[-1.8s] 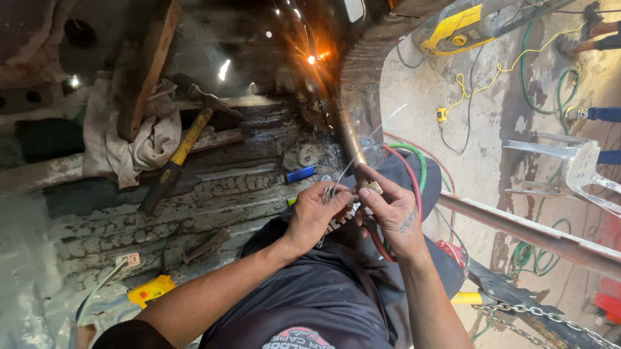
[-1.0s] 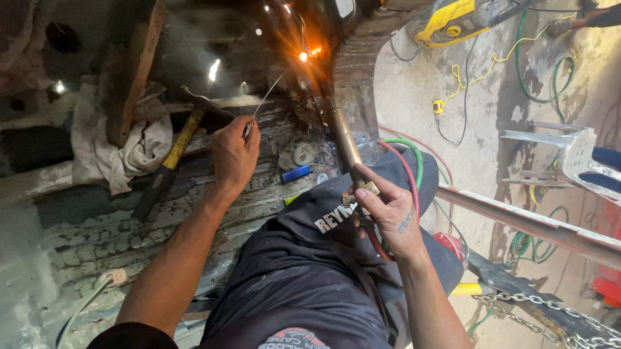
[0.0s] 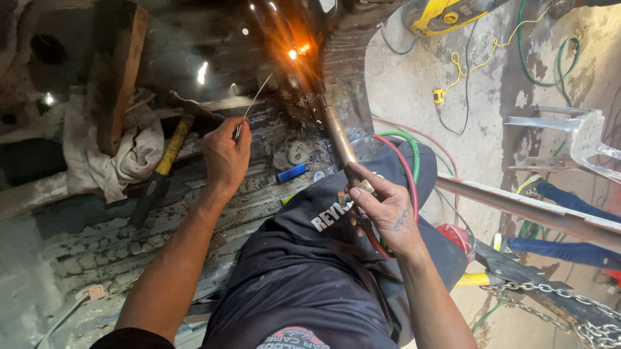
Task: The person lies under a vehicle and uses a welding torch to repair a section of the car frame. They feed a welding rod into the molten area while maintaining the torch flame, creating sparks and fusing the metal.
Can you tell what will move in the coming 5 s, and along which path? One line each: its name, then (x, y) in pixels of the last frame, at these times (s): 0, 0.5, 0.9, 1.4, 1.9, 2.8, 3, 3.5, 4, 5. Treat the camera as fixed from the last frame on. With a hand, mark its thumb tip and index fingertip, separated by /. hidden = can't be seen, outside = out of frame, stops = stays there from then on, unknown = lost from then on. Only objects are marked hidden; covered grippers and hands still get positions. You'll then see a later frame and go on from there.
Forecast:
brass welding torch: (345, 151) (346, 151) (343, 150) (438, 213) (427, 201) (419, 197) (419, 198) (417, 204) (357, 163) (339, 149)
coiled welding filler wire: (243, 120) (241, 120) (235, 126) (359, 229) (422, 260) (418, 256) (415, 255) (332, 221) (244, 174) (168, 146)
left hand: (248, 121)/(248, 117) (246, 122)/(246, 118) (243, 131)/(245, 134) (360, 240)/(358, 235) (421, 277)/(435, 262) (415, 269)/(432, 252) (414, 269)/(428, 253) (347, 220)/(352, 209) (246, 176)/(247, 168) (178, 163)/(165, 154)
right hand: (353, 191)/(349, 167) (353, 190)/(347, 167) (347, 190)/(343, 165) (439, 281)/(440, 242) (415, 267)/(423, 236) (412, 264)/(416, 234) (412, 265)/(415, 234) (433, 278)/(420, 240) (365, 209)/(354, 181) (343, 194)/(338, 167)

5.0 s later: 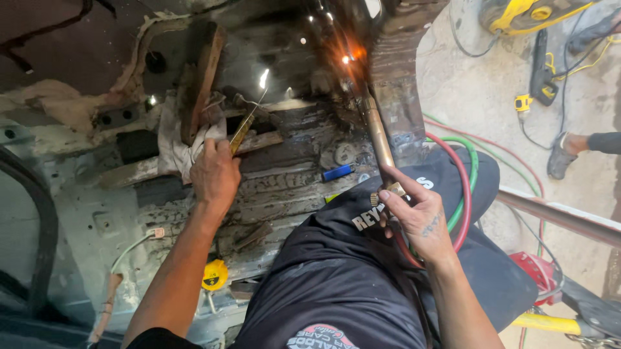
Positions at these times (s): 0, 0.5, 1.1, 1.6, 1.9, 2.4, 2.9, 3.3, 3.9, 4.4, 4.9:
coiled welding filler wire: (233, 142) (248, 194) (230, 165) (149, 131) (213, 128) (310, 211) (255, 94) (245, 83) (261, 93) stops
yellow-handled hammer: (236, 141) (253, 193) (256, 203) stops
rusty flat metal bar: (202, 85) (202, 85) (194, 112) (158, 101) (148, 104) stops
dirty white rag: (188, 141) (188, 141) (196, 159) (197, 173) stops
worn wooden plank: (186, 159) (186, 159) (217, 184) (229, 180) stops
left hand: (240, 157)/(230, 149) (252, 203)/(247, 190) (235, 187)/(223, 165) (165, 132)/(151, 122) (212, 112)/(218, 104) (310, 204)/(311, 176) (256, 88)/(270, 81) (246, 82)/(253, 77) (268, 92)/(273, 89) (269, 96)/(275, 93) (270, 96)/(277, 91)
right hand: (382, 195)/(381, 169) (381, 195)/(380, 169) (379, 196)/(378, 171) (381, 198)/(382, 172) (376, 202)/(378, 175) (375, 208)/(380, 179) (381, 204)/(385, 175) (370, 207)/(375, 179) (375, 209)/(381, 183) (382, 211)/(387, 189) (384, 212)/(388, 191)

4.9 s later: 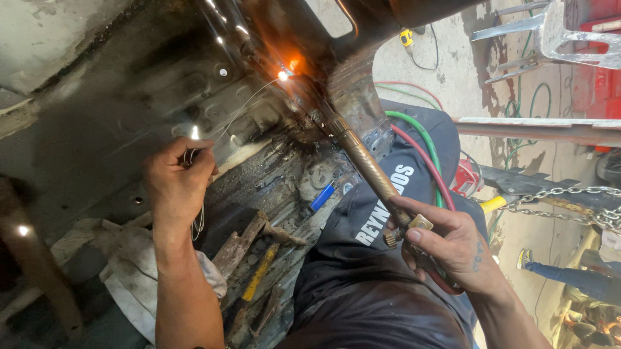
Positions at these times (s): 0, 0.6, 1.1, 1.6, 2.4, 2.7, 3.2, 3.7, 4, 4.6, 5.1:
coiled welding filler wire: (199, 151) (199, 152) (200, 153) (200, 154) (202, 154) (202, 154) (204, 153) (207, 153) (208, 153) (209, 152) (213, 152)
left hand: (208, 152)/(214, 143) (207, 152)/(215, 143) (209, 154)/(217, 143) (211, 153)/(217, 144) (212, 153)/(219, 143) (212, 154)/(218, 142) (214, 153)/(221, 144) (216, 153)/(222, 146) (216, 153)/(222, 144) (217, 153)/(222, 144) (222, 152)/(225, 143)

